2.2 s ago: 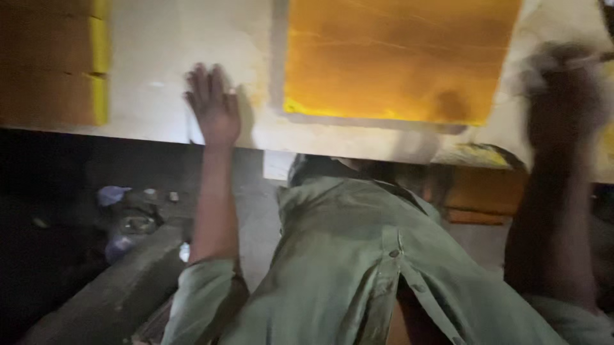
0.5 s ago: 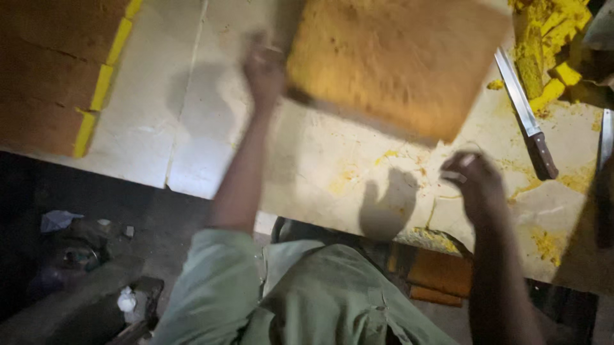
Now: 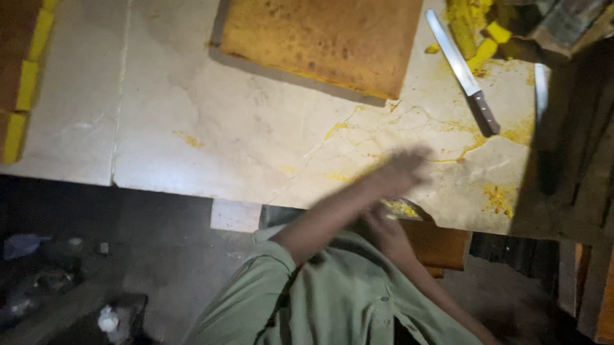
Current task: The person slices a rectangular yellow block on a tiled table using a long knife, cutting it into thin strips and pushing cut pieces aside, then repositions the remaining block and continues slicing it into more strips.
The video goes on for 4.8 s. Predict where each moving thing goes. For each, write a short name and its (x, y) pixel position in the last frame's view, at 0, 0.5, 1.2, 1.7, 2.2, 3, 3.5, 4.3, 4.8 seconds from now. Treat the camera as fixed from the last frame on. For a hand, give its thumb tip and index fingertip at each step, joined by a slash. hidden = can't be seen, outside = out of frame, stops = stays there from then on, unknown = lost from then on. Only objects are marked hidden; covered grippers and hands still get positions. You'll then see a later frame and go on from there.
rectangular yellow cake slab: (319, 36) (319, 36) (320, 104) (303, 121) (312, 119) (325, 118) stops
long knife with wooden handle: (463, 75) (463, 75) (463, 75) (465, 80) (467, 124) (327, 100) (327, 100) (328, 115) (320, 198)
left hand: (431, 181)/(431, 150) (202, 111)/(191, 78) (291, 55)/(284, 23) (313, 196)/(311, 160) (284, 182)/(277, 144) (250, 176)/(238, 125) (299, 183)/(303, 134) (300, 176)/(308, 128) (303, 177)/(310, 129)
right hand: (363, 231)/(360, 207) (453, 97)/(486, 83) (370, 73)/(391, 50) (473, 133)/(483, 103) (437, 167)/(449, 157) (315, 144)/(328, 128) (311, 141)/(331, 128) (316, 160)/(329, 141) (312, 233)/(325, 213)

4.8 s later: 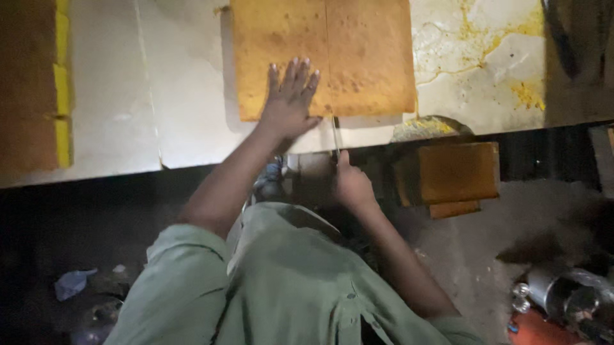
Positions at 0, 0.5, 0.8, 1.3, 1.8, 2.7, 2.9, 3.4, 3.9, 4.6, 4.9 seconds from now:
rectangular yellow cake slab: (326, 56) (325, 51) (326, 51) (326, 55) (325, 63) (358, 47) (353, 52) (349, 53) (357, 61) (356, 53) (444, 30)
long knife with wooden handle: (339, 144) (285, 8) (280, 5) outside (289, 102) (377, 16) (375, 18) (375, 5) (382, 91) (406, 159) (446, 147)
yellow cake strip: hidden hidden hidden hidden (261, 62) (261, 53) (259, 51) (261, 56) (261, 56) (262, 59) (363, 43)
left hand: (321, 121)/(317, 70) (272, 135)/(259, 82) (273, 134)/(263, 82) (272, 137)/(266, 88) (281, 124)/(272, 71) (275, 131)/(265, 75) (284, 135)/(277, 78) (358, 123)/(358, 74) (364, 119)/(365, 69) (261, 82)/(251, 43) (368, 97)/(353, 47)
right hand: (341, 176)/(348, 154) (290, 76)/(299, 55) (286, 75)/(294, 51) (282, 54)/(291, 40) (294, 140)/(302, 119) (372, 83)/(381, 65) (370, 80)/(377, 62) (359, 57)/(373, 35) (380, 132)/(383, 113) (384, 201)/(394, 192) (398, 178)/(415, 175)

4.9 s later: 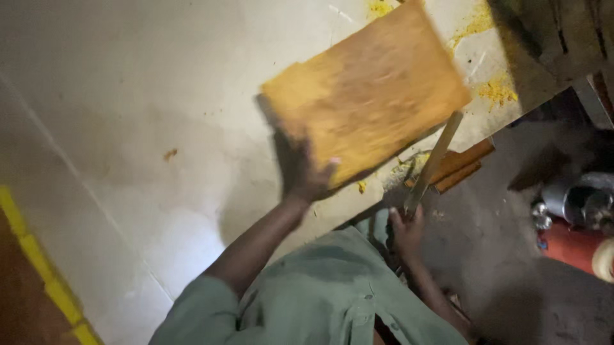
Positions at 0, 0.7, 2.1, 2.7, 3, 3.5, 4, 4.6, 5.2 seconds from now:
rectangular yellow cake slab: (386, 84) (444, 80) stops
long knife with wooden handle: (427, 174) (346, 108) (321, 155) (340, 177) (379, 194) (352, 184) (263, 119) (299, 167) (327, 180)
yellow cake strip: (312, 125) (260, 141) (286, 221) (287, 221) (294, 219) (262, 167) (264, 166) (266, 174) (267, 174)
left hand: (336, 161)/(303, 126) (210, 176)/(182, 166) (333, 186)/(318, 159) (340, 203)/(332, 179) (331, 174)/(323, 150) (259, 126)/(235, 100) (261, 128)/(250, 103) (292, 185)/(276, 160) (305, 205)/(307, 189)
right hand: (393, 209)/(407, 198) (352, 162)/(347, 149) (342, 192)/(344, 177) (356, 225)/(361, 215) (383, 233)/(391, 224) (367, 225)/(370, 211) (272, 158)/(280, 133) (320, 215)/(318, 196) (342, 221)/(342, 207)

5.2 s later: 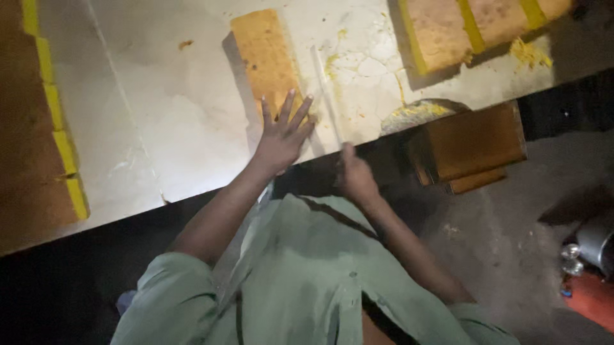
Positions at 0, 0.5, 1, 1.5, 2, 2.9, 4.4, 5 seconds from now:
long knife with wooden handle: (334, 117) (312, 153) (392, 32) (364, 126) (344, 85) (365, 143) (344, 121) (342, 128)
yellow cake strip: (272, 77) (218, 28) (233, 52) (299, 125) (294, 123) (296, 126) (297, 122) (299, 121)
left hand: (305, 132)/(309, 112) (242, 62)/(221, 20) (281, 61)/(255, 4) (338, 142)/(329, 92) (345, 103)/(335, 71) (343, 111)/(329, 80) (332, 112)/(318, 84) (328, 113)/(314, 85)
right hand: (339, 162)/(343, 149) (351, 145)/(350, 137) (393, 70)/(402, 63) (378, 173)/(385, 161) (357, 127)/(360, 112) (373, 191)/(378, 159) (359, 173)/(361, 140) (360, 173)/(361, 147)

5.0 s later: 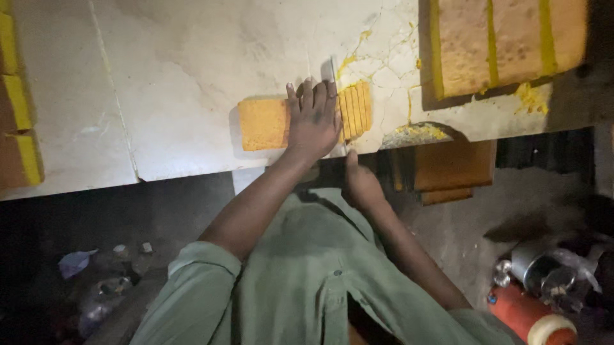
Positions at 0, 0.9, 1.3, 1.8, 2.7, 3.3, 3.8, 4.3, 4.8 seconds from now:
long knife with wooden handle: (343, 129) (333, 104) (333, 107) (333, 133) (318, 92) (312, 91) (315, 92) (317, 117) (319, 145)
left hand: (337, 116)/(329, 83) (329, 112)/(320, 80) (326, 113)/(317, 79) (324, 117)/(315, 85) (315, 113)/(303, 78) (309, 114)/(299, 79) (306, 111)/(294, 78) (304, 113)/(293, 82) (301, 117)/(290, 84)
right hand: (352, 179)/(358, 153) (330, 168)/(347, 137) (336, 163)/(346, 137) (346, 190)/(350, 163) (321, 154)/(333, 126) (315, 157)/(324, 126) (313, 154)/(325, 124) (322, 175)/(329, 149) (328, 191)/(335, 179)

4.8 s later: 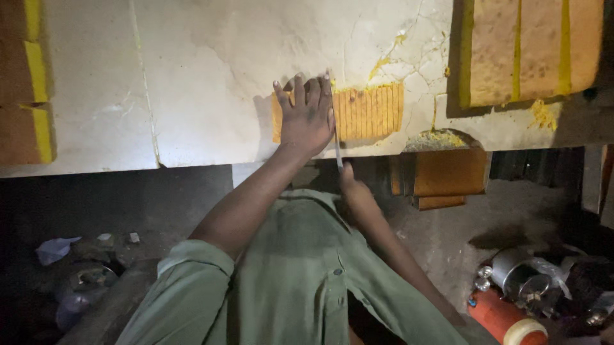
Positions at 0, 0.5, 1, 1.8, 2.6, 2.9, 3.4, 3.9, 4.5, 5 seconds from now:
long knife with wooden handle: (338, 144) (344, 164) (326, 111) (333, 159) (317, 127) (311, 91) (312, 91) (309, 119) (308, 135) (313, 166)
left hand: (329, 114)/(322, 80) (325, 113)/(320, 79) (320, 109)/(314, 76) (315, 113)/(309, 78) (308, 109)/(301, 74) (307, 108)/(299, 73) (303, 110)/(297, 74) (302, 114)/(294, 78) (299, 114)/(290, 80) (294, 113)/(286, 77)
right hand: (344, 190)/(350, 179) (349, 176)/(345, 194) (323, 174)/(339, 145) (334, 209)/(345, 176) (317, 179)/(331, 151) (311, 159)/(323, 128) (309, 151)/(320, 120) (306, 181)/(322, 149) (314, 185)/(319, 158) (306, 224)/(318, 185)

